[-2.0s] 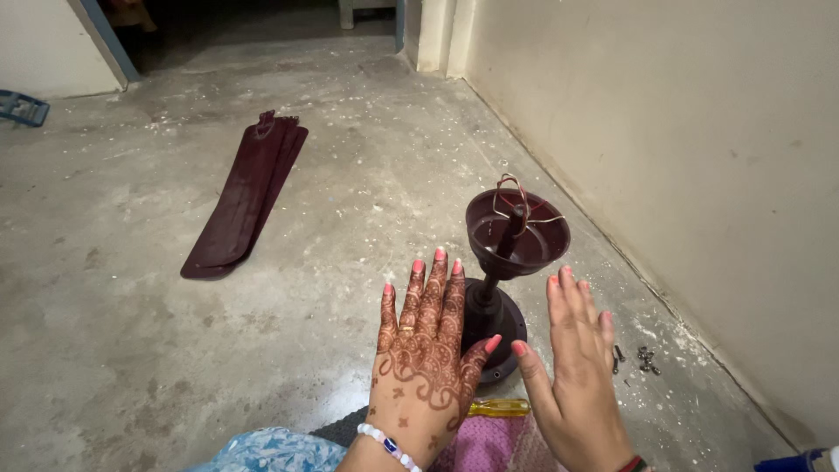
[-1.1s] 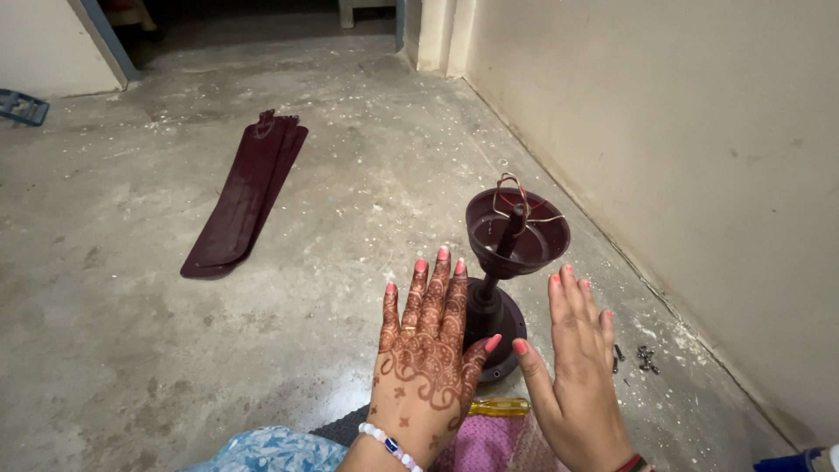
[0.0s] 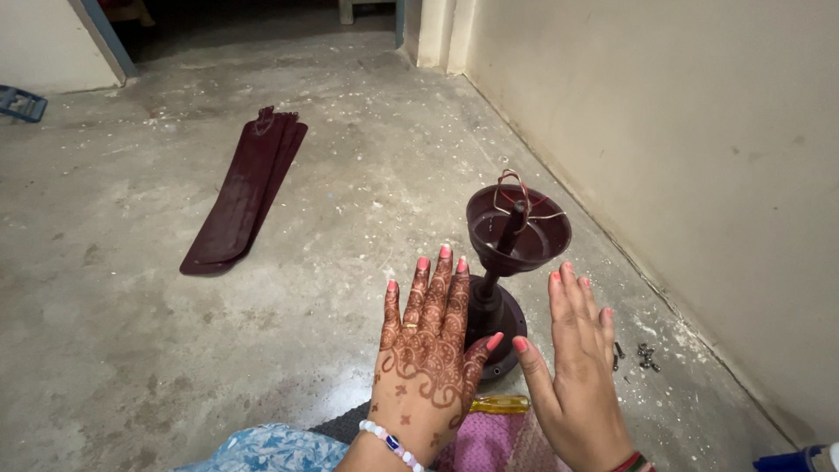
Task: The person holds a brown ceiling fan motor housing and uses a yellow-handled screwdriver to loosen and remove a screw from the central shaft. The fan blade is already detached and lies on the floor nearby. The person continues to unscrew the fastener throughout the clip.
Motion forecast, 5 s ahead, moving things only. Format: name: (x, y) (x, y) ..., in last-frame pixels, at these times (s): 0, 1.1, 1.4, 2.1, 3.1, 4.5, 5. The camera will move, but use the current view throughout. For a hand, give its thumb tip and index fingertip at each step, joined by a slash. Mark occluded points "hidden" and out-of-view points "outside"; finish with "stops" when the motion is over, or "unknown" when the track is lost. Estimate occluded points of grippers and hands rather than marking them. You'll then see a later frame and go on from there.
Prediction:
brown ceiling fan motor housing with shaft: (488, 285) (488, 285) (488, 285) (485, 287) (441, 276) (413, 305) (433, 314)
left hand: (494, 340)/(459, 267) (484, 333)/(445, 270) (474, 328)/(442, 286) (452, 317)/(432, 299) (348, 256)/(353, 242) (337, 270)/(333, 282) (368, 294)/(366, 284)
right hand: (520, 341)/(558, 276) (505, 339)/(535, 285) (499, 345)/(528, 304) (495, 344)/(502, 345) (480, 338)/(489, 325) (467, 347)/(526, 280) (507, 338)/(548, 294)

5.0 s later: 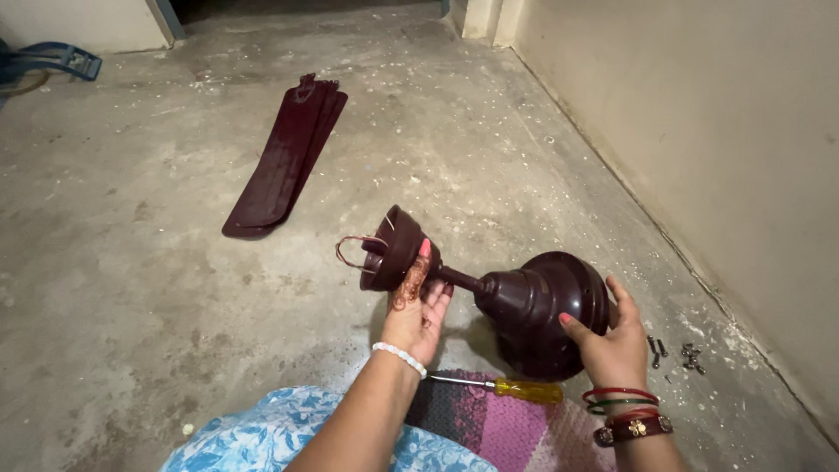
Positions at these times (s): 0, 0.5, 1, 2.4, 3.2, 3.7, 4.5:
brown ceiling fan motor housing with shaft: (496, 291) (478, 307) (471, 318) (469, 319) (468, 310) (467, 316) (468, 328)
yellow-handled screwdriver: (502, 385) (502, 385) (502, 385) (481, 381) (513, 370) (542, 307) (527, 309)
left hand: (423, 268)/(420, 258) (416, 273)/(435, 289) (340, 280)/(328, 273) (380, 283)/(359, 297) (379, 281)/(358, 297) (384, 280)/(358, 297) (393, 290)/(381, 287)
right hand: (565, 323)/(612, 282) (544, 306)/(571, 266) (538, 309)/(564, 267) (504, 391)/(494, 384) (520, 368)/(490, 357) (552, 303)/(521, 308) (552, 294)/(549, 290)

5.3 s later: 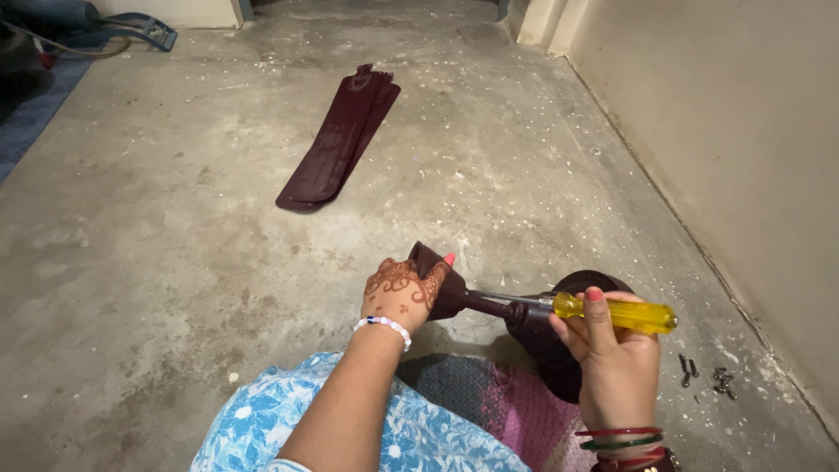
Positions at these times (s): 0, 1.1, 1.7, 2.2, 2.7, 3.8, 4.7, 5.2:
yellow-handled screwdriver: (569, 305) (561, 311) (548, 309) (555, 295) (554, 308) (566, 303) (559, 300) (557, 298)
left hand: (450, 265)/(418, 278) (454, 265)/(419, 277) (445, 272)/(433, 275) (443, 269)/(417, 284) (439, 279)/(440, 272) (450, 270)/(428, 277) (451, 268)/(423, 279) (435, 287)/(451, 270)
right hand: (597, 293)/(592, 298) (579, 298)/(598, 312) (541, 299)/(569, 306) (561, 300)/(583, 282) (548, 303)/(589, 310) (602, 291)/(599, 289) (577, 296)/(600, 282) (582, 298)/(622, 274)

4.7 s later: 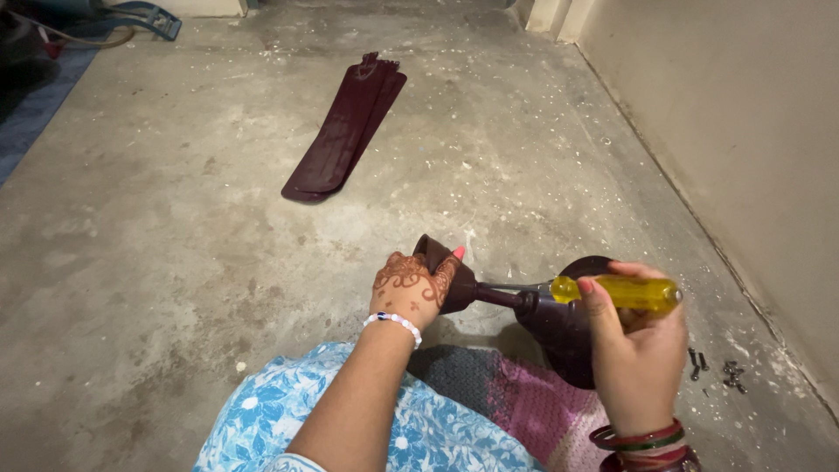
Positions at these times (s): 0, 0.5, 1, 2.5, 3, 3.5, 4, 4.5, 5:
brown ceiling fan motor housing with shaft: (531, 305) (529, 307) (529, 306) (529, 306) (529, 307) (512, 312) (507, 315) (503, 315) (497, 318)
yellow-handled screwdriver: (569, 290) (567, 287) (576, 289) (553, 275) (695, 308) (631, 320) (624, 327) (660, 367) (545, 389)
left hand: (458, 258)/(430, 269) (442, 277)/(458, 260) (458, 264)/(439, 263) (455, 269)/(449, 263) (443, 265)/(427, 269) (413, 284)/(403, 295) (421, 308)/(379, 261) (422, 348)/(426, 289) (420, 349)/(419, 292)
right hand: (588, 285)/(611, 271) (593, 288)/(635, 263) (609, 284)/(663, 281) (575, 275)/(596, 243) (641, 308)/(673, 300) (589, 330)/(633, 295) (583, 333)/(631, 300) (656, 319)/(660, 319) (538, 380)/(543, 369)

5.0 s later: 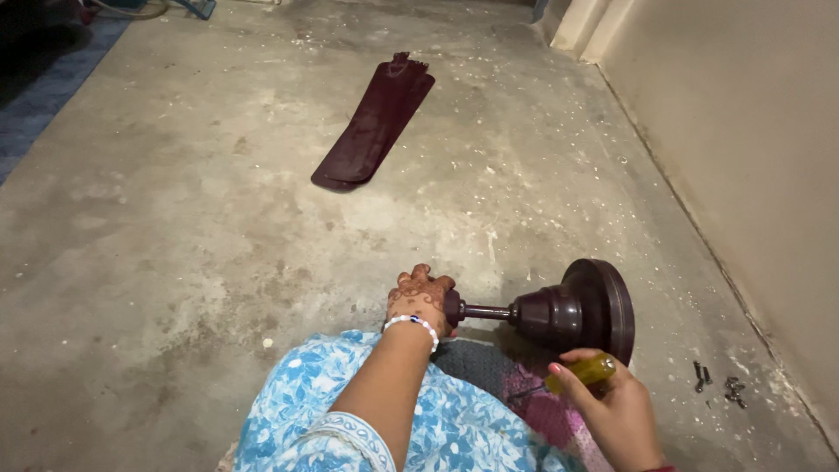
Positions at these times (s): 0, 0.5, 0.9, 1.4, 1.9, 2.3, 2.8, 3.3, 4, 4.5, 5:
brown ceiling fan motor housing with shaft: (522, 315) (515, 317) (515, 324) (512, 319) (512, 315) (509, 312) (504, 317) (506, 315) (508, 314) stops
yellow-handled screwdriver: (564, 380) (542, 383) (535, 327) (524, 325) (520, 324) (502, 318) (490, 297) (496, 298) (491, 292) (514, 300) (514, 300)
right hand: (559, 371)/(562, 363) (546, 391)/(541, 364) (570, 328)/(583, 329) (554, 329)/(568, 328) (548, 327)/(564, 327) (514, 317)/(550, 335) (486, 292)/(521, 289) (505, 294)/(543, 287) (509, 293)/(510, 267) (532, 289)/(574, 283) (531, 291)/(571, 284)

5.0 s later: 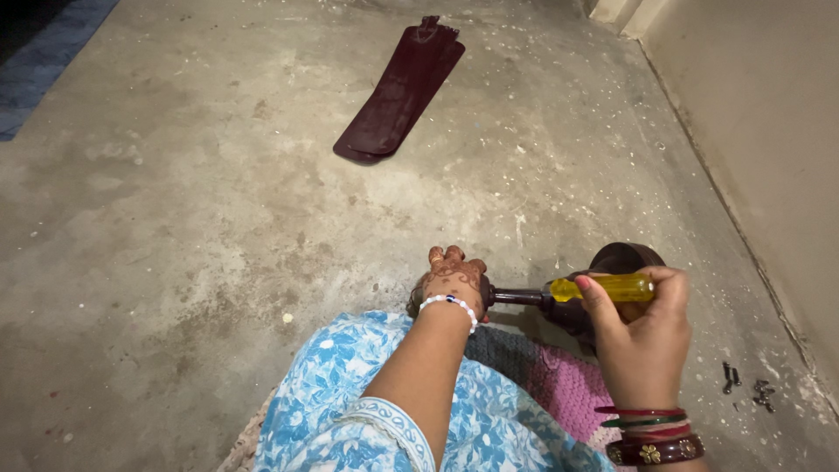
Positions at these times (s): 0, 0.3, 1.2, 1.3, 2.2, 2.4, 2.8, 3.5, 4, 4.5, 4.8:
brown ceiling fan motor housing with shaft: (552, 304) (549, 305) (549, 311) (549, 312) (569, 308) (567, 310) (583, 302) (574, 306) (583, 315) (583, 309) (583, 307)
yellow-handled screwdriver: (565, 290) (560, 290) (542, 284) (543, 283) (534, 317) (531, 311) (557, 301) (592, 335) (601, 343) (644, 321) (646, 316)
left hand: (482, 319)/(480, 273) (478, 320)/(482, 274) (473, 307)/(486, 291) (473, 304)/(485, 289) (473, 271)/(461, 239) (433, 270)/(430, 267) (453, 294)/(448, 300) (477, 319)/(481, 317) (477, 320)/(476, 315) (467, 297)/(462, 302) (473, 287)/(473, 294)
right hand: (587, 281)/(631, 277) (575, 281)/(627, 278) (537, 274)/(587, 265) (541, 273)/(586, 263) (522, 327)/(517, 295) (519, 318)/(521, 301) (537, 307)/(543, 292) (610, 317)/(620, 299) (605, 341)/(602, 332) (680, 314)/(677, 307) (681, 312)/(678, 305)

